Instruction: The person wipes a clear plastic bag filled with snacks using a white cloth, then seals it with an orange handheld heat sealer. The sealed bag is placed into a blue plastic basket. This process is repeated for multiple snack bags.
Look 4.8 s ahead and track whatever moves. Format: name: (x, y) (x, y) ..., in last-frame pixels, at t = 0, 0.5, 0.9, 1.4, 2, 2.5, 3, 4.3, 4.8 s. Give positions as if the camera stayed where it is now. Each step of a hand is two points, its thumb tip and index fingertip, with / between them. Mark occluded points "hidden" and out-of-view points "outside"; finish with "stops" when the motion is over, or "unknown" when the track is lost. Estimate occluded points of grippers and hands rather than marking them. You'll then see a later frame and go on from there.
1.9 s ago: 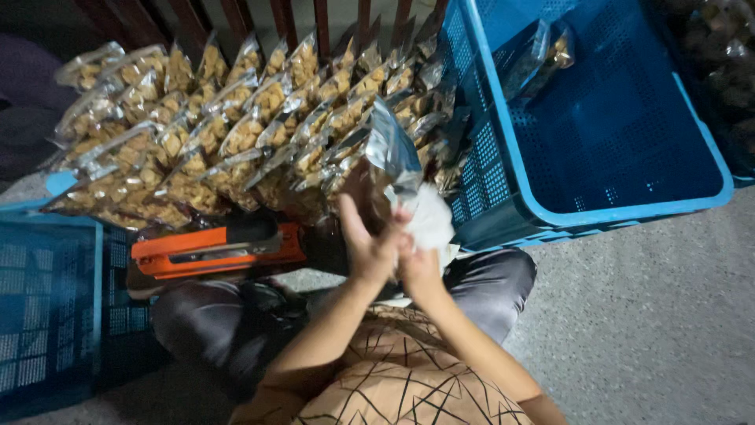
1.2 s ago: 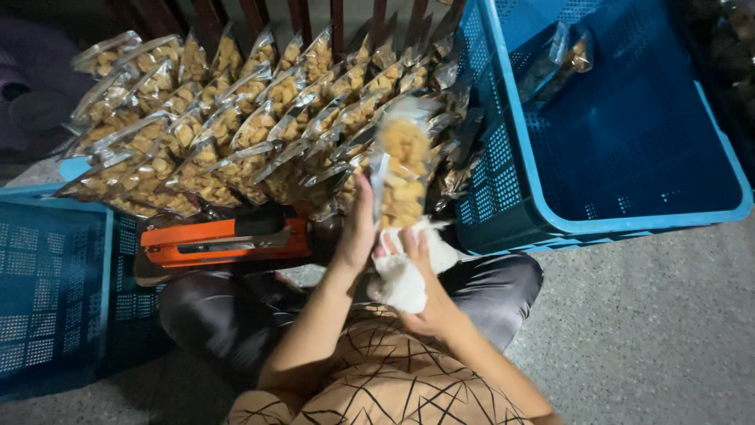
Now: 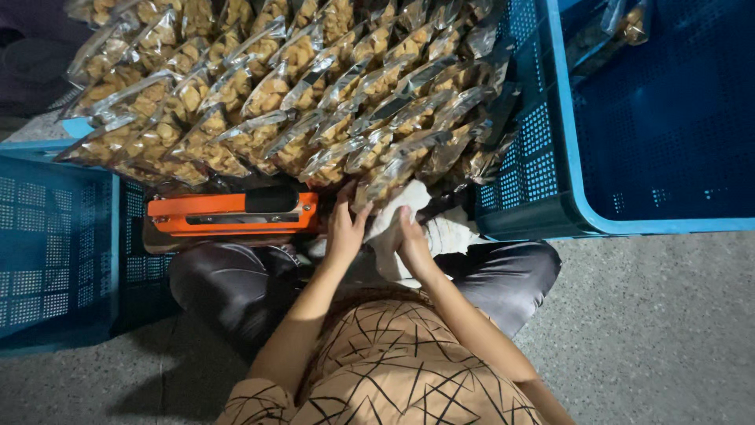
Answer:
white cloth: (403, 227) (458, 237) (616, 131) (693, 171) (702, 170) (539, 254) (540, 210) (533, 252) (540, 251)
clear snack bag: (395, 174) (425, 173) stops
clear snack bag: (593, 33) (593, 33) (609, 19) (615, 13) outside (507, 245) (446, 276) (482, 301) (484, 289)
left hand: (368, 204)/(352, 182) (450, 264)/(436, 228) (667, 56)/(731, 32) outside (752, 53)/(736, 56) (584, 144)/(536, 71) (484, 182)/(472, 172) (509, 205)/(530, 187) (500, 190)/(501, 187)
right hand: (408, 209)/(396, 230) (464, 240)/(455, 205) (642, 169)/(632, 118) outside (724, 141)/outside (573, 200)/(590, 176) (502, 225)/(502, 211) (532, 232)/(532, 201) (576, 217)/(582, 197)

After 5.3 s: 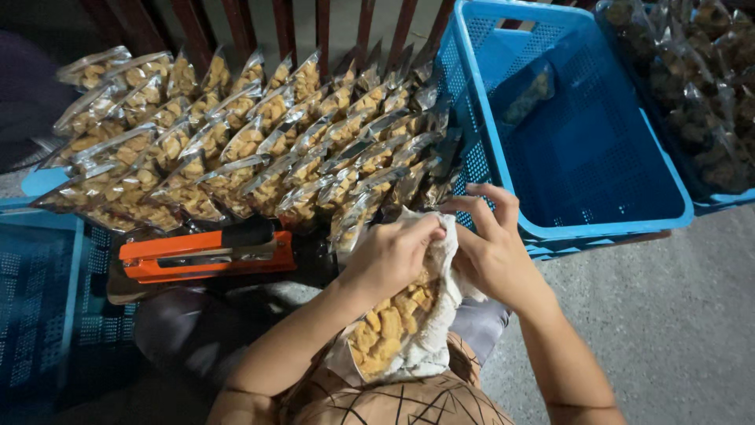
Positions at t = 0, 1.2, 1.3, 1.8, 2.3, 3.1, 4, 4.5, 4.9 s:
white cloth: (434, 301) (451, 210) (426, 225) (423, 274) (452, 253) (384, 260) (599, 197) (633, 196) (558, 224)
clear snack bag: (389, 316) (405, 213) (385, 194) (374, 218) (417, 241) (377, 226) (392, 213) (401, 206) (401, 206)
clear snack bag: (528, 96) (528, 96) (528, 96) (528, 96) (528, 96) (528, 96) (527, 100) (631, 116) (467, 187)
left hand: (426, 234)/(431, 229) (425, 262)/(410, 205) (406, 232)/(394, 194) (347, 187)/(355, 207) (408, 260)/(400, 218) (355, 247)/(364, 228) (533, 115)/(518, 109) (640, 67)/(625, 78) (601, 264)/(602, 254)
right hand: (452, 253)/(441, 228) (410, 232)/(420, 193) (385, 241)/(402, 204) (413, 273)/(420, 242) (397, 256)/(411, 227) (405, 245)/(386, 236) (580, 202)/(597, 187) (600, 188)/(635, 175) (502, 231)/(517, 209)

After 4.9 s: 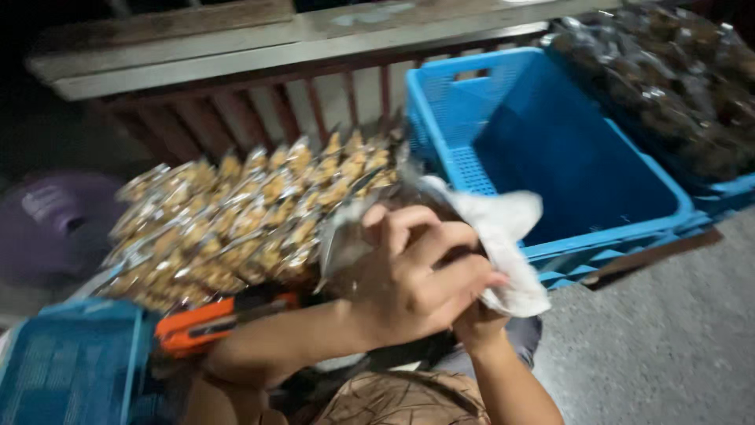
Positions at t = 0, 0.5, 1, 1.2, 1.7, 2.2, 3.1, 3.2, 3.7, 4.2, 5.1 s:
white cloth: (501, 242) (414, 304) (417, 292) (400, 300) (321, 302) (358, 299) (350, 332) (359, 330) (381, 307) (341, 312) (335, 307)
clear snack bag: (377, 236) (367, 345) (361, 356) (360, 362) (361, 363) (367, 347) (351, 357) (351, 342) (364, 281) (363, 256) (328, 254)
left hand: (491, 287)/(484, 277) (352, 267)/(350, 275) (364, 284)/(369, 282) (365, 289)/(357, 275) (366, 295)/(374, 294) (363, 282)/(379, 279) (350, 268)/(355, 266) (340, 263)/(347, 267) (313, 212)/(310, 204) (344, 266)/(359, 246) (320, 282)/(340, 264)
right hand: (448, 262)/(459, 236) (431, 293)/(422, 284) (429, 304)/(422, 284) (414, 308)/(406, 287) (402, 309)/(384, 289) (423, 293)/(406, 273) (397, 296)/(389, 279) (415, 296)/(411, 282) (388, 304)/(388, 281) (368, 326)/(361, 292) (337, 321)/(367, 271)

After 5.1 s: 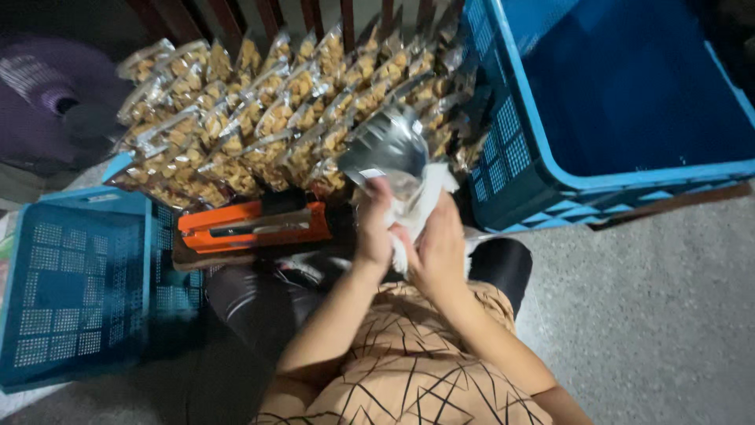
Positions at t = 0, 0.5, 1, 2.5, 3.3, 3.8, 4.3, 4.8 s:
white cloth: (422, 210) (456, 220) (477, 159) (624, 180) (393, 330) stops
clear snack bag: (387, 153) (400, 160) (430, 187) (296, 281) stops
left hand: (377, 183)/(395, 168) (359, 143)/(383, 132) (441, 205)/(440, 171) (416, 248)/(422, 241) (604, 161)/(619, 128) (393, 178)/(398, 154) (296, 205)/(306, 186) (215, 254)/(228, 233)
right hand: (392, 228)/(434, 179) (454, 222)/(457, 206) (439, 184)/(467, 142) (687, 161)/(708, 137) (662, 200)/(690, 178) (467, 185)/(483, 160) (381, 190)/(391, 181) (360, 260)/(376, 254)

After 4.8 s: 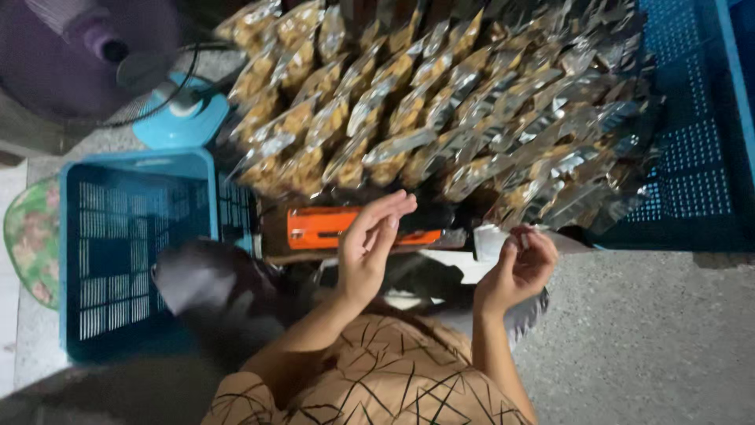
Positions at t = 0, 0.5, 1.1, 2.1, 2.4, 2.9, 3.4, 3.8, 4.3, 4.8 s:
clear snack bag: (528, 198) (517, 189) (409, 256) (355, 263) (363, 254) (369, 256) stops
orange heat sealer: (363, 227) (363, 227) (363, 227) (354, 208) (354, 203) (354, 210) (364, 198) stops
left hand: (392, 220)/(401, 197) (348, 277)/(360, 257) (397, 316)/(390, 250) (347, 271)/(344, 253) (348, 259)/(355, 249) (351, 248)/(361, 245) (353, 247)/(363, 240) stops
right hand: (509, 239)/(531, 236) (494, 219)/(488, 222) (404, 287)/(392, 287) (387, 215)/(393, 182) (385, 213)/(404, 185) (401, 193)/(410, 192) (427, 181)/(421, 181) (432, 178)/(422, 178) (433, 179)/(425, 182) (425, 184)/(431, 178)

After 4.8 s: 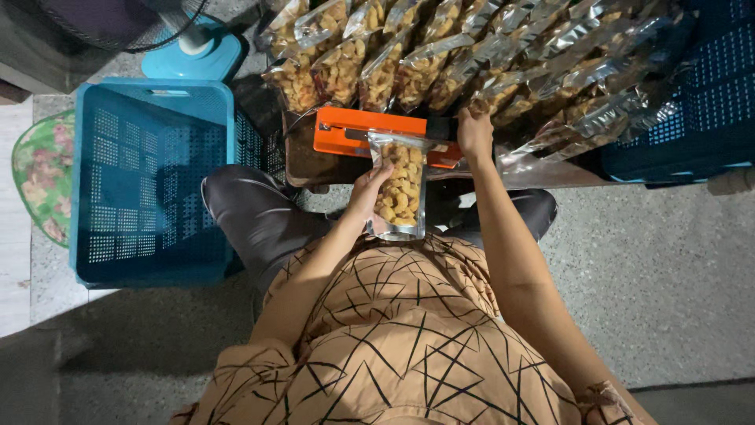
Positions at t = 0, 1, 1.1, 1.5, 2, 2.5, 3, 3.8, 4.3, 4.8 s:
left hand: (388, 169)/(395, 167) (390, 168)/(366, 151) (396, 176)/(367, 152) (408, 186)/(378, 157) stops
right hand: (464, 109)/(467, 107) (464, 110)/(464, 117) (464, 109)/(465, 113) (464, 107)/(468, 109) (463, 107)/(466, 116) (463, 106)/(467, 108) (468, 102)/(460, 103) (463, 109)/(471, 111) (464, 109)/(462, 124) (465, 108)/(471, 112)

